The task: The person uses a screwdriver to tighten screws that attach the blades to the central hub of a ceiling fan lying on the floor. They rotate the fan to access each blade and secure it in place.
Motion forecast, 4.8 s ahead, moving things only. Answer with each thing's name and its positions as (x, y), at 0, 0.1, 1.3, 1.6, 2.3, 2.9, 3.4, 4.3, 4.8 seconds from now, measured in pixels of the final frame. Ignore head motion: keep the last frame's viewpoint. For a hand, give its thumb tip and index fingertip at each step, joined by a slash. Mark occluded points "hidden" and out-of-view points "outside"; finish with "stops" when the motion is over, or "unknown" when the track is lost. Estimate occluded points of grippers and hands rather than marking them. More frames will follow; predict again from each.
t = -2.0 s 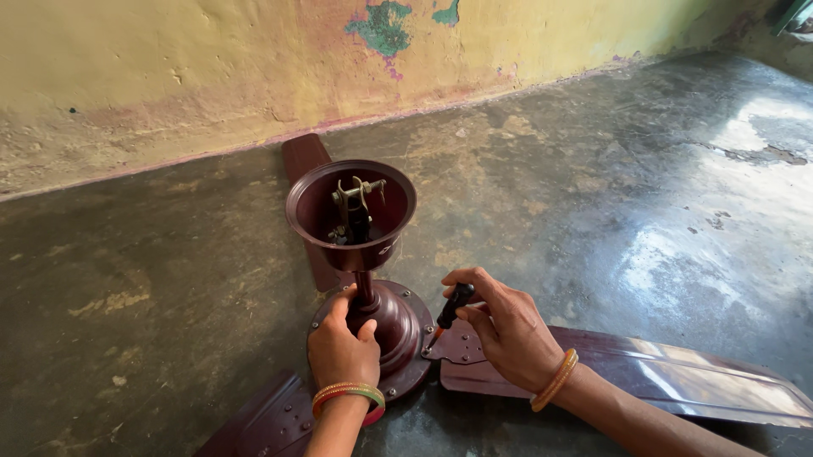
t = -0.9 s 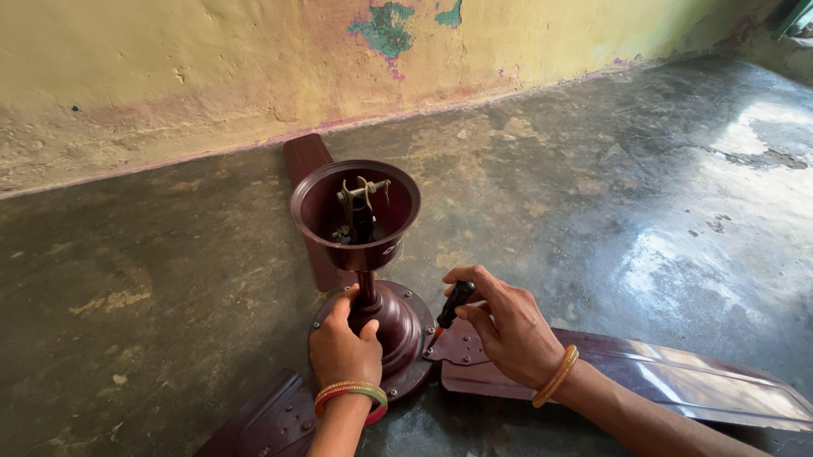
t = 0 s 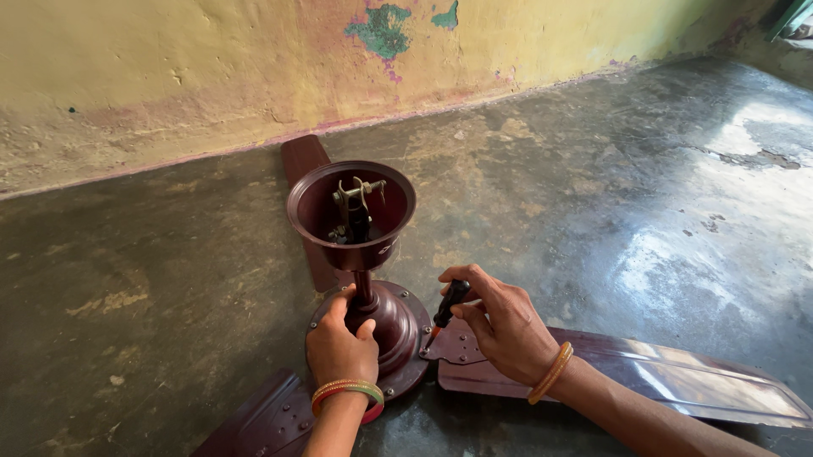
right hand: (455, 307)/(446, 279) (455, 307)/(446, 279) (456, 306)/(447, 277) (448, 307)/(445, 279) (460, 300)/(440, 266) (435, 299)/(433, 272) (440, 286)/(434, 269) (454, 289)/(440, 272) (443, 296)/(441, 277)

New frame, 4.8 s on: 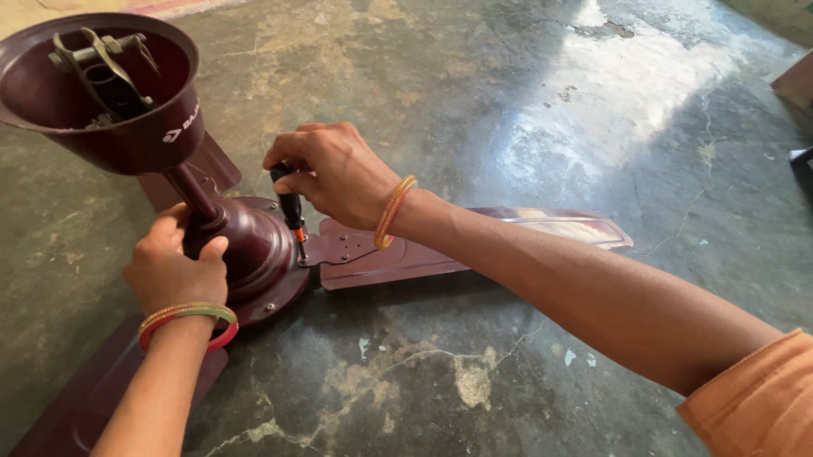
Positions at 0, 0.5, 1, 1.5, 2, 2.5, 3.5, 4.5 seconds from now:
black and orange screwdriver: (291, 211) (288, 212) (290, 210) (295, 206) (290, 209) (256, 137) (270, 105) (271, 149)
left hand: (222, 243)/(194, 206) (221, 240)/(194, 204) (221, 240)/(195, 205) (222, 240)/(195, 203) (222, 238)/(196, 202) (227, 243)/(193, 209) (162, 225)/(160, 212) (144, 209)/(174, 177)
right hand: (280, 186)/(274, 164) (271, 190)/(287, 167) (269, 188)/(262, 168) (260, 186)/(280, 166) (287, 175)/(298, 166) (276, 199)/(264, 167) (300, 163)/(297, 147) (290, 170)/(279, 141)

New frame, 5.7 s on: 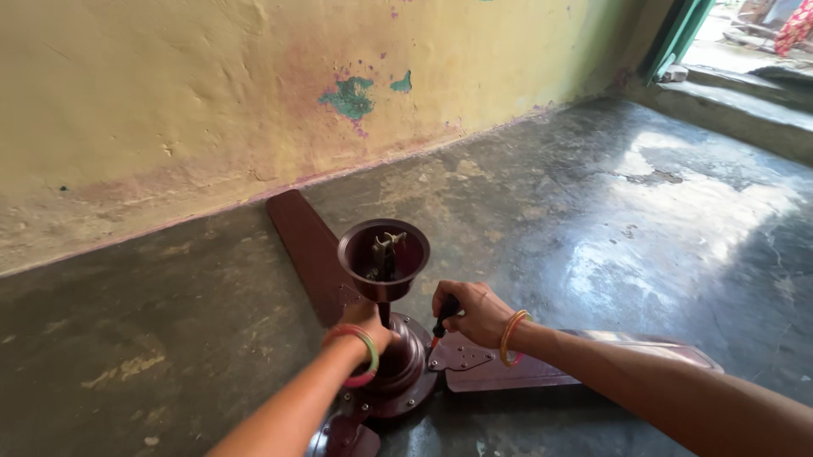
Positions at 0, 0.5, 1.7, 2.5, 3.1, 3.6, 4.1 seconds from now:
left hand: (395, 335)/(372, 306) (387, 326)/(385, 309) (385, 330)/(388, 319) stops
right hand: (447, 323)/(441, 311) (455, 322)/(447, 312) (454, 325)/(446, 317) (454, 324)/(438, 326) (435, 321)/(433, 314) stops

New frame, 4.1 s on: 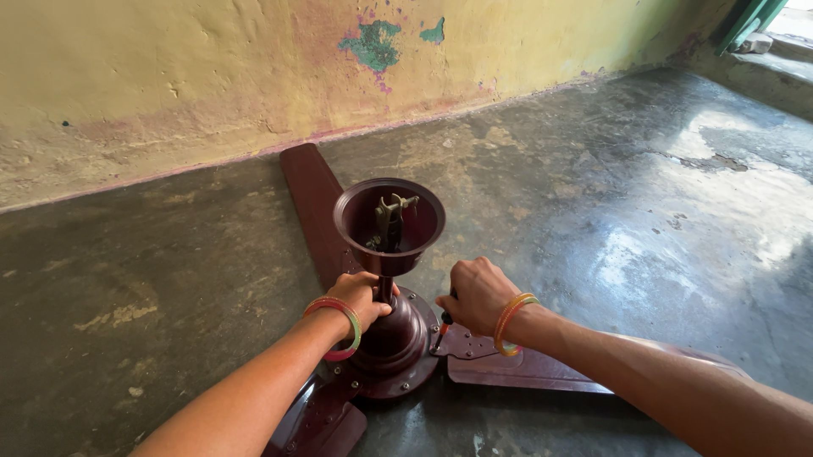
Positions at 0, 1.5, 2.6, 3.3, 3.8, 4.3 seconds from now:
right hand: (441, 301)/(463, 310) (460, 314)/(449, 306) (458, 305)/(451, 301) (449, 301)/(451, 289) (460, 308)/(439, 296) (455, 306)/(474, 299)

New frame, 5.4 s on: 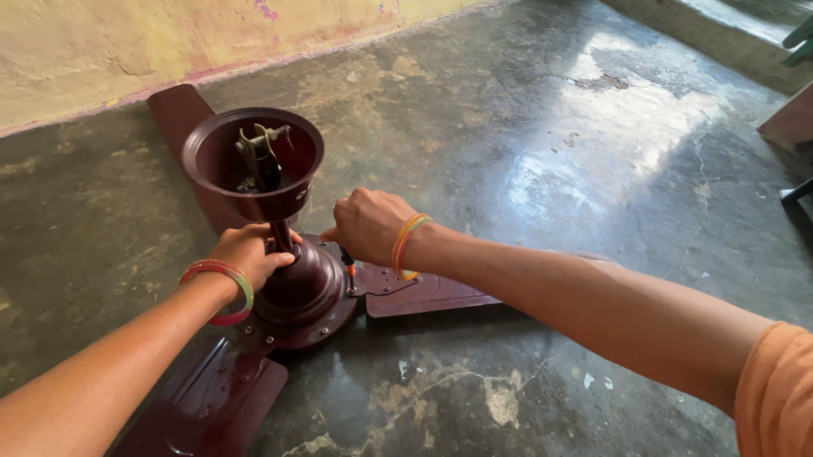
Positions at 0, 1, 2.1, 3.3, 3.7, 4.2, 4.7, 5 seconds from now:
black and orange screwdriver: (348, 260) (353, 270) (368, 245) (367, 242) (366, 241) (361, 242) (369, 246) (358, 241)
left hand: (291, 258)/(296, 242) (294, 263)/(300, 246) (316, 297)/(260, 284) (298, 248)/(286, 223) stops
right hand: (323, 240)/(359, 233) (341, 249)/(349, 235) (376, 242)/(380, 234) (372, 226)/(364, 228) (351, 228)/(374, 228) (351, 229)/(378, 224) (350, 229)/(376, 226) (362, 229)/(356, 231)

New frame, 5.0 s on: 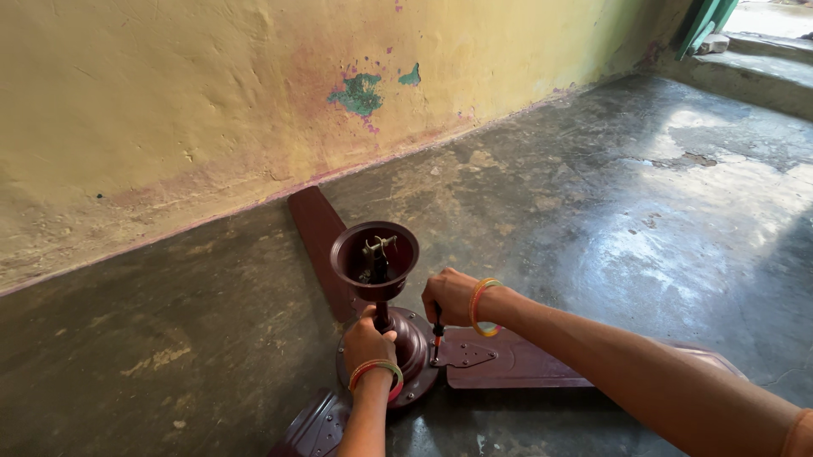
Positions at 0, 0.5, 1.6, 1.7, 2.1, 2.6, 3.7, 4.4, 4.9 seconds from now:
left hand: (389, 334)/(380, 313) (388, 334)/(377, 314) (386, 342)/(374, 319) (386, 343)/(372, 320) (386, 341)/(368, 318) (383, 339)/(363, 315) (383, 336)/(366, 311) stops
right hand: (441, 319)/(436, 321) (422, 330)/(448, 330) (450, 318)/(445, 311) (451, 319)/(445, 312) (448, 316)/(439, 311) (449, 311)/(440, 305) (449, 311)/(434, 321) (439, 321)/(434, 317) (418, 320)/(443, 319)

